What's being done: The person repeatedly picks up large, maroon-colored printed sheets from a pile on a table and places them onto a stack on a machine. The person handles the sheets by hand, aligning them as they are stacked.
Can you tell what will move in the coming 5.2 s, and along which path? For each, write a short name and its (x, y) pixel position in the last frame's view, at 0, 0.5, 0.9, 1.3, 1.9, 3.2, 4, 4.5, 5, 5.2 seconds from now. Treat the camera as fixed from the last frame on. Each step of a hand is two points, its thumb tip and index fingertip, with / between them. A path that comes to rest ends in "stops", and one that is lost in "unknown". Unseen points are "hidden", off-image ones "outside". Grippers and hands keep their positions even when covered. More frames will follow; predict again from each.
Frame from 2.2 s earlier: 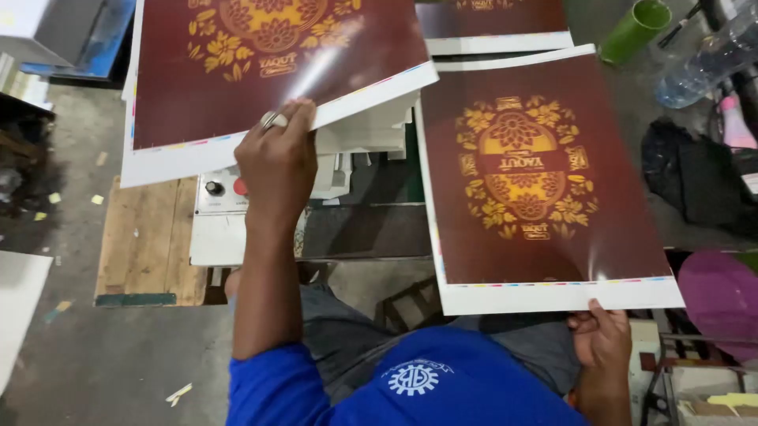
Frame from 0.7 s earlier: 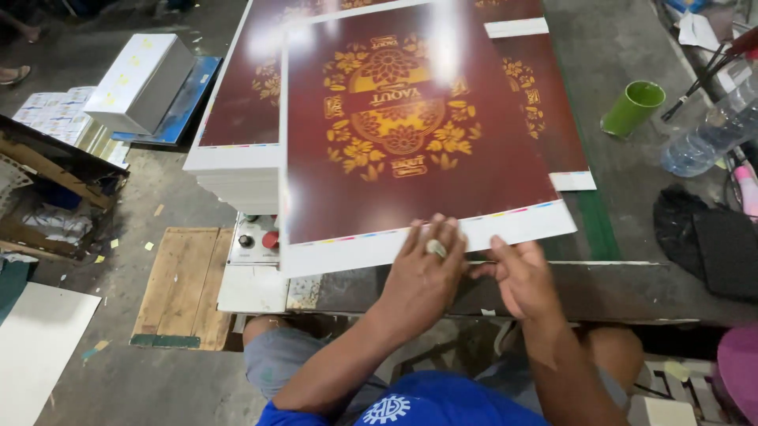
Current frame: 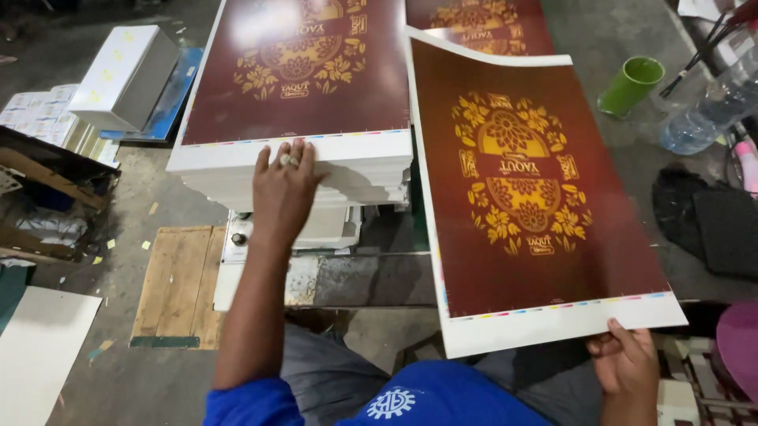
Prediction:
maroon printed sheet: (519, 172) (518, 195) (508, 141) (503, 105) hidden hidden hidden hidden hidden hidden
maroon printed sheet: (302, 41) (281, 68) (329, 72) (345, 83) (443, 120) (498, 139) (494, 93) (490, 47) hidden hidden
maroon printed sheet: hidden hidden (213, 95) (213, 95) (213, 95) (333, 74) (441, 119) (527, 184) (515, 190) (509, 166)
maroon printed sheet: hidden hidden hidden hidden hidden (200, 108) (200, 108) (200, 108) (328, 85) (338, 88)
left hand: (327, 173)/(309, 146) (280, 114)/(288, 121) (340, 197)/(344, 185) (365, 223)/(365, 206) (351, 200)/(345, 172) (336, 192)/(339, 178) (397, 228)/(383, 197) (305, 158)/(296, 135) (313, 161)/(316, 159) (341, 190)/(342, 187)
right hand: (612, 319)/(615, 315) (604, 329)/(608, 321) (577, 245)/(581, 234) (560, 235)/(566, 223) (569, 259)/(571, 245) (565, 231)/(566, 220) (554, 254)/(555, 241) (624, 323)/(626, 313) (595, 310)/(597, 301) (586, 272)/(592, 260)

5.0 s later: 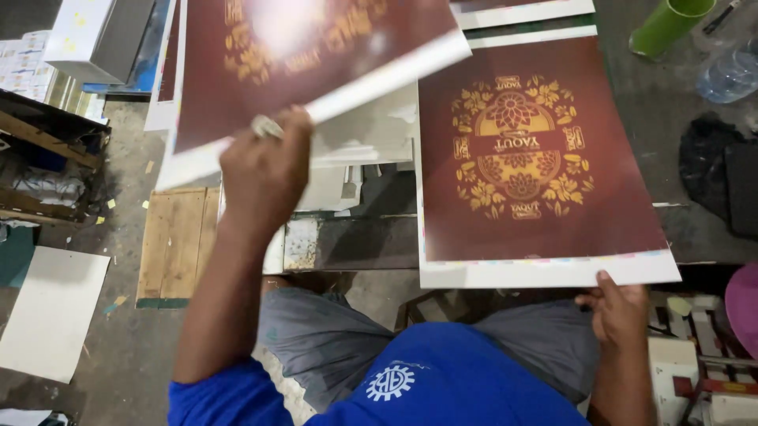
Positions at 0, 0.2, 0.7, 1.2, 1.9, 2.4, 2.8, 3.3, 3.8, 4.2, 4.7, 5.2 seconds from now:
maroon printed sheet: (521, 148) (516, 121) (531, 68) (531, 68) (531, 68) hidden hidden hidden hidden hidden hidden hidden
maroon printed sheet: (302, 30) (310, 31) (344, 48) (442, 72) (546, 153) (515, 125) (502, 91) (502, 91) hidden hidden hidden hidden
maroon printed sheet: hidden (169, 61) (169, 61) (169, 61) (244, 11) (278, 31) (247, 14) (378, 48) (537, 111) (534, 157) (513, 120) (529, 68)
maroon printed sheet: hidden hidden hidden hidden hidden hidden (341, 45) (341, 45) (341, 45) (274, 29) (276, 30) (313, 22)
left hand: (296, 122)/(298, 119) (327, 154)/(328, 151) (415, 220)/(415, 198) (332, 146)/(330, 119) (248, 50)/(258, 61) (335, 143)/(315, 136) (251, 79)/(256, 82) (445, 240)/(458, 203) (332, 165)/(306, 112) (281, 124)/(284, 112) (300, 140)/(297, 122) (349, 166)/(356, 143)
right hand: (600, 272)/(603, 262) (593, 233)/(600, 220) (533, 225)/(532, 201) (578, 227)/(578, 212) (631, 303)/(632, 298) (586, 250)/(591, 237) (581, 233)/(587, 220) (502, 203)/(493, 182) (629, 274)/(633, 269) (619, 297)/(622, 298) (590, 237)/(591, 227) (565, 221)/(565, 204)

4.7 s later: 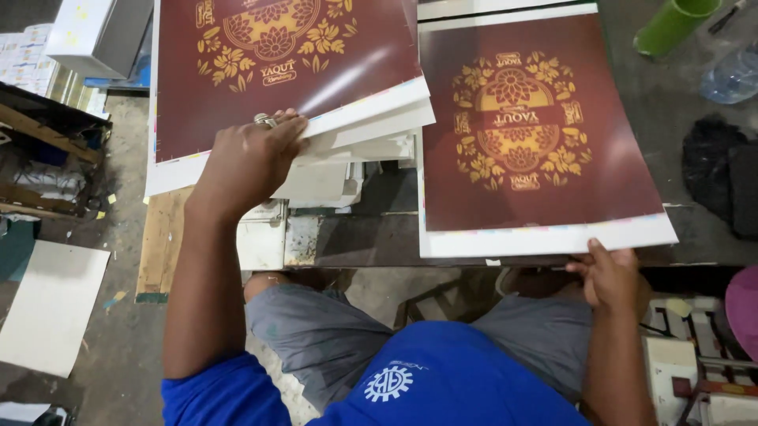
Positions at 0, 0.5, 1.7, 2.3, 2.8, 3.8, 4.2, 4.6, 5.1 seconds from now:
maroon printed sheet: (518, 122) (535, 70) hidden hidden hidden hidden hidden hidden hidden
maroon printed sheet: (278, 30) (316, 23) (539, 159) (512, 123) (537, 71) hidden hidden hidden hidden
maroon printed sheet: hidden (174, 81) (262, 44) (274, 46) (342, 63) (560, 141) (526, 168) (510, 115) (495, 75)
maroon printed sheet: hidden hidden hidden hidden (185, 56) (185, 56) (272, 55) (283, 46) (256, 10)
left hand: (302, 140)/(300, 122) (351, 167)/(358, 145) (284, 122)/(285, 116) (300, 171)/(303, 153) (435, 214)/(435, 185) (324, 111)/(297, 69) (269, 68)/(273, 68) (320, 135)/(298, 136) (251, 67)/(258, 74)
right hand: (593, 239)/(594, 229) (568, 223)/(568, 206) (626, 301)/(628, 298) (593, 238)/(590, 226) (538, 214)/(536, 194) (640, 301)/(646, 296) (613, 297)/(616, 292) (592, 227)/(598, 212) (578, 247)/(576, 234)

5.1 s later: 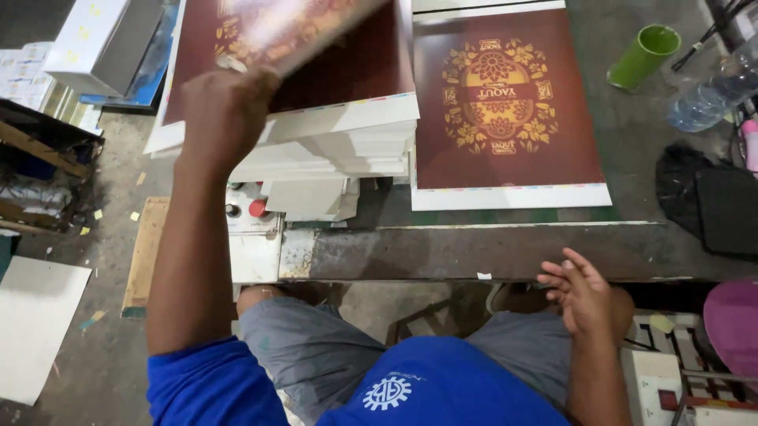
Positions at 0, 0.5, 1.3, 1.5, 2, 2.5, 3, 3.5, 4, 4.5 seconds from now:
maroon printed sheet: (278, 26) (376, 65) (566, 146) (534, 167) (505, 124) (552, 195) hidden hidden hidden hidden
maroon printed sheet: (349, 65) (349, 65) (260, 68) (296, 65) (309, 66) (350, 130) (503, 134) (518, 191) (506, 161) (504, 122)
maroon printed sheet: hidden hidden hidden hidden hidden hidden (289, 135) (289, 135) (293, 81) (329, 80)
left hand: (265, 78)/(271, 86) (437, 241)/(450, 207) (284, 101)/(283, 97) (304, 135)/(308, 127) (310, 163)/(315, 142) (440, 211)/(430, 181) (378, 171)/(363, 141) (334, 132)/(313, 117) (316, 120)/(314, 107) (357, 152)/(356, 142)
right hand: (571, 265)/(568, 251) (487, 210)/(474, 191) (625, 306)/(629, 301) (607, 302)/(609, 301) (569, 226)/(573, 216) (534, 215)/(525, 196) (605, 279)/(612, 265) (598, 321)/(601, 319) (567, 265)/(570, 254) (553, 257)/(556, 242)

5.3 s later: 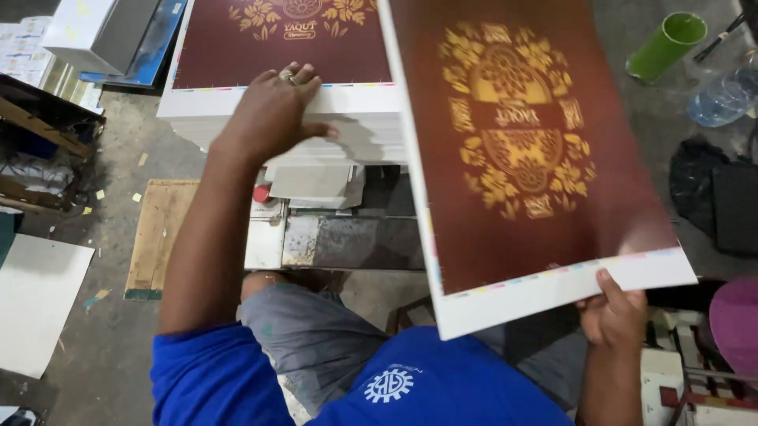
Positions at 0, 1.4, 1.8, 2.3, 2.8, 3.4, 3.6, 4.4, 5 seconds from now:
maroon printed sheet: (515, 118) (535, 99) (548, 64) (520, 14) hidden hidden hidden hidden hidden
maroon printed sheet: (290, 26) (355, 43) (387, 30) (347, 22) (452, 22) (520, 131) (513, 110) (533, 26) hidden
maroon printed sheet: hidden (216, 42) (216, 42) (216, 42) (216, 42) (216, 42) outside outside (506, 89)
left hand: (337, 133)/(317, 73) (383, 190)/(384, 171) (400, 174)/(397, 160) (371, 196)/(369, 182) (483, 242)/(487, 212) (351, 111)/(327, 78) (345, 109)/(326, 98) (446, 187)/(455, 160) (338, 129)/(310, 70)
right hand: (601, 270)/(608, 261) (582, 251)/(586, 237) (492, 160)/(514, 143) (496, 131)/(508, 101) (525, 193)/(518, 185) (581, 250)/(586, 238) (569, 222)/(571, 214) (496, 204)/(495, 171) (605, 251)/(610, 234)

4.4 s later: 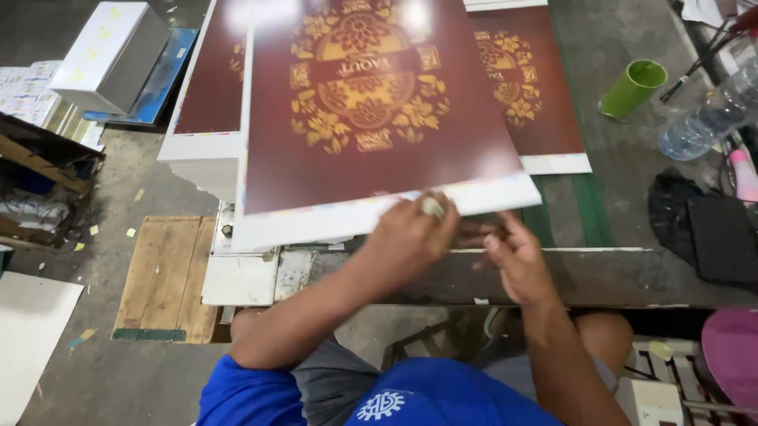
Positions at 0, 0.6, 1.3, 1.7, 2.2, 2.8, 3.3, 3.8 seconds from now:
maroon printed sheet: (365, 69) (494, 134) (512, 176) (497, 124) (493, 92) hidden hidden hidden
maroon printed sheet: (216, 65) (216, 65) (305, 78) (309, 65) (267, 48) (465, 109) (530, 192) (499, 138)
maroon printed sheet: hidden hidden hidden hidden (342, 73) (342, 73) (295, 77) (303, 90)
left hand: (441, 225)/(449, 199) (337, 170)/(310, 118) (307, 118)/(312, 122) (351, 179)/(339, 164) (269, 90)/(261, 90) (369, 213)/(370, 186) (297, 154)/(295, 153) (317, 187)/(318, 182)
right hand: (491, 238)/(488, 206) (600, 280)/(603, 264) (596, 302)/(601, 288) (576, 215)/(572, 210) (537, 253)/(535, 236) (575, 265)/(580, 250) (612, 318)/(614, 313) (570, 237)/(568, 228)

